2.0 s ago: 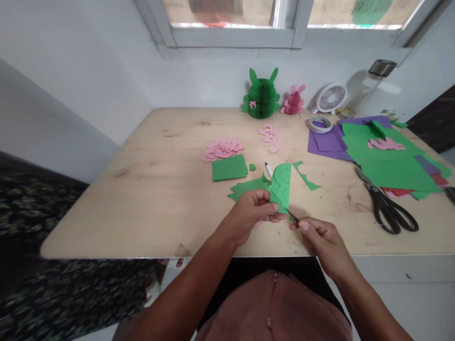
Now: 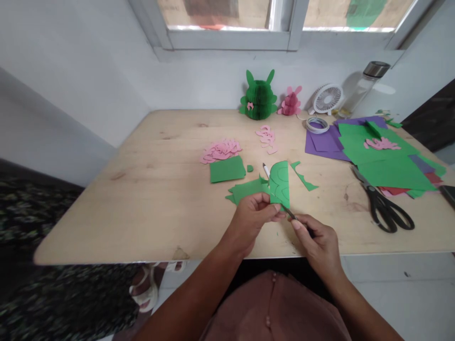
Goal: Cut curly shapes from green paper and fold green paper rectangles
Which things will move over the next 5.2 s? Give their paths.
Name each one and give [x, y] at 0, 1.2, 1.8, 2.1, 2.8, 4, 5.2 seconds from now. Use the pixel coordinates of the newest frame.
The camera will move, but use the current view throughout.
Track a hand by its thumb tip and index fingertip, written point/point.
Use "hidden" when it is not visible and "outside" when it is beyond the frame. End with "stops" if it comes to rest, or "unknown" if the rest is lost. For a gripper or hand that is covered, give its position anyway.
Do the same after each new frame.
folded green paper with drawn curls: [279, 184] [280, 185] [279, 184] [279, 184] [277, 182] [275, 199] [282, 196]
small blue-handled thread snips: [296, 219] [295, 220] [295, 220] [295, 220] [295, 218] [304, 210] [300, 204]
left hand: [289, 206]/[280, 208] [286, 206]/[277, 209] [285, 207]/[278, 208] [286, 207]/[280, 207] [286, 205]/[280, 206] [282, 207]/[277, 208] [286, 217]/[282, 219]
right hand: [292, 223]/[284, 224] [291, 224]/[284, 224] [291, 224]/[285, 223] [291, 223]/[284, 222] [292, 221]/[284, 221] [303, 215]/[295, 219] [286, 210]/[289, 218]

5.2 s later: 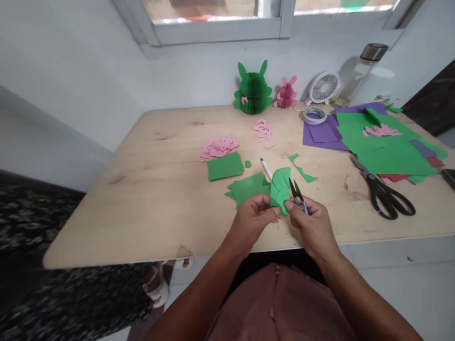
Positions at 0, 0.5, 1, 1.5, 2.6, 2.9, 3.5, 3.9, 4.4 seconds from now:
folded green paper with drawn curls: [280, 189] [284, 187] [275, 190] [269, 194] [268, 207] [269, 211] [272, 215] [276, 218] [274, 221]
small blue-handled thread snips: [299, 196] [301, 194] [295, 196] [294, 191] [289, 192] [290, 195] [292, 199] [290, 207] [295, 212]
left hand: [285, 210]/[281, 211] [286, 206]/[279, 211] [262, 192]/[259, 177] [274, 203]/[266, 191] [274, 201]/[272, 206] [274, 200]/[272, 203] [276, 196]/[271, 201] [277, 199]/[274, 202] [277, 200]/[273, 203]
right hand: [284, 202]/[289, 211] [287, 200]/[291, 208] [283, 204]/[288, 211] [282, 199]/[285, 205] [278, 199]/[281, 203] [278, 201]/[279, 204] [295, 200]/[283, 207] [290, 210]/[281, 209] [296, 215]/[286, 218]

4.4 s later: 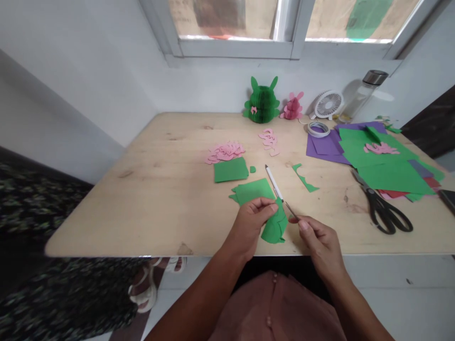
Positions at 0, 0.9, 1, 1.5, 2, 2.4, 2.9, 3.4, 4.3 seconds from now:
folded green paper with drawn curls: [276, 224] [283, 229] [283, 230] [285, 227] [285, 227] [288, 227] [289, 230] [291, 232] [293, 234]
left hand: [281, 205]/[276, 208] [286, 210]/[283, 211] [287, 210]/[283, 210] [286, 209]/[281, 211] [288, 210]/[283, 210] [286, 208]/[281, 211] [288, 210]/[284, 213] [289, 212]/[283, 214] [286, 211]/[279, 213]
right hand: [297, 221]/[287, 224] [295, 230]/[289, 227] [295, 229]/[288, 229] [302, 222]/[293, 225] [289, 221]/[290, 227] [302, 217]/[296, 234] [297, 227]/[288, 227] stops

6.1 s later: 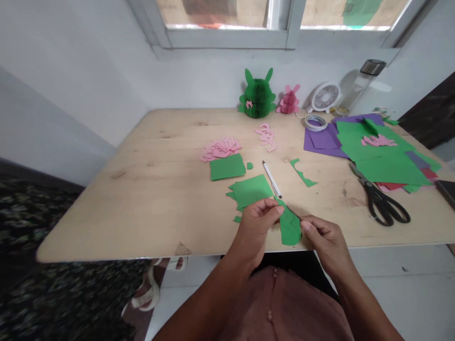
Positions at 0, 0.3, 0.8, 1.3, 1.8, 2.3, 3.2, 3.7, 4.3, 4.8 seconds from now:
folded green paper with drawn curls: [289, 225] [288, 226] [290, 225] [284, 215] [285, 204] [286, 201] [275, 190] stops
small blue-handled thread snips: [299, 218] [298, 217] [300, 219] [318, 218] [310, 211] [306, 212] [298, 220] [297, 220] [298, 220] [301, 217]
left hand: [288, 208]/[281, 209] [287, 207]/[281, 209] [287, 207]/[281, 210] [282, 207]/[280, 206] [283, 222]/[301, 229] [289, 213]/[284, 217] [282, 201]/[274, 204] [285, 201]/[276, 204] stops
right hand: [299, 222]/[295, 233] [299, 223]/[294, 233] [298, 222]/[294, 233] [321, 216]/[305, 222] [296, 216]/[305, 230] [291, 215]/[293, 221] [297, 224]/[288, 226] [296, 224]/[286, 225] [296, 224]/[288, 226] [301, 222]/[293, 227]

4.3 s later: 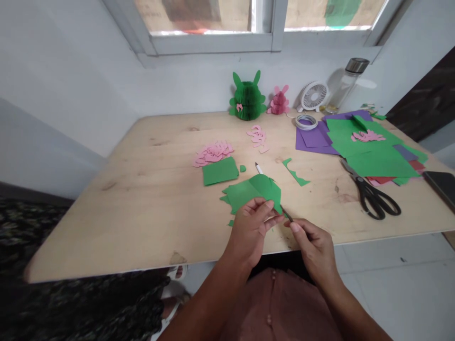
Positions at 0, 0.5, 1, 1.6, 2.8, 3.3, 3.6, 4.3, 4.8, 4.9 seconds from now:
folded green paper with drawn curls: [268, 192] [268, 193] [272, 194] [273, 192] [277, 210] [278, 212] [277, 212] [276, 214] [268, 207] [266, 205]
small blue-handled thread snips: [291, 220] [295, 217] [300, 206] [310, 202] [298, 208] [299, 208] [298, 208] [296, 209] [299, 215] [296, 218]
left hand: [277, 203]/[270, 207] [277, 202]/[268, 206] [280, 204]/[271, 207] [277, 203]/[271, 207] [276, 209]/[271, 210] [277, 210]/[272, 212] [276, 212]/[272, 216] [280, 213]/[273, 221] [269, 207]/[261, 210] [268, 205]/[259, 208]
right hand: [290, 224]/[282, 226] [295, 221]/[287, 227] [286, 211]/[285, 210] [295, 205]/[295, 212] [283, 211]/[283, 215] [285, 211]/[284, 216] [284, 211]/[284, 214] [284, 213]/[283, 216] [300, 212]/[287, 218] [299, 215]/[286, 221]

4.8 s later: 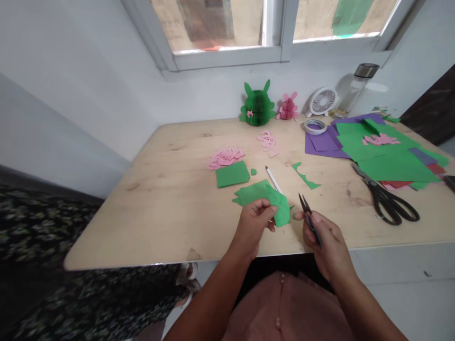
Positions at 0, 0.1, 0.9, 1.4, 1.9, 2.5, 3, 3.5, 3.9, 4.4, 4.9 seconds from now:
folded green paper with drawn curls: [279, 207] [277, 205] [276, 203] [277, 204] [280, 206] [277, 206] [286, 216] [285, 203] [283, 200] [283, 201] [281, 195]
small blue-handled thread snips: [309, 216] [307, 219] [297, 222] [298, 223] [297, 222] [312, 216] [310, 203] [315, 197] [311, 200] [311, 202] [299, 224]
left hand: [280, 207]/[272, 210] [279, 205]/[271, 209] [279, 203]/[268, 207] [282, 206]/[271, 205] [284, 209]/[274, 207] [277, 208]/[271, 207] [289, 214]/[282, 218] [288, 213]/[284, 212] [281, 204]/[278, 211] [284, 205]/[281, 212] [282, 197]/[279, 199]
right hand: [311, 213]/[297, 219] [310, 216]/[296, 222] [301, 224]/[290, 234] [301, 226]/[290, 236] [300, 223]/[298, 245] [313, 219]/[301, 224] [297, 207]/[303, 219] [299, 199]/[313, 215] [299, 203]/[311, 220] [299, 203]/[307, 218] [304, 226]/[292, 235]

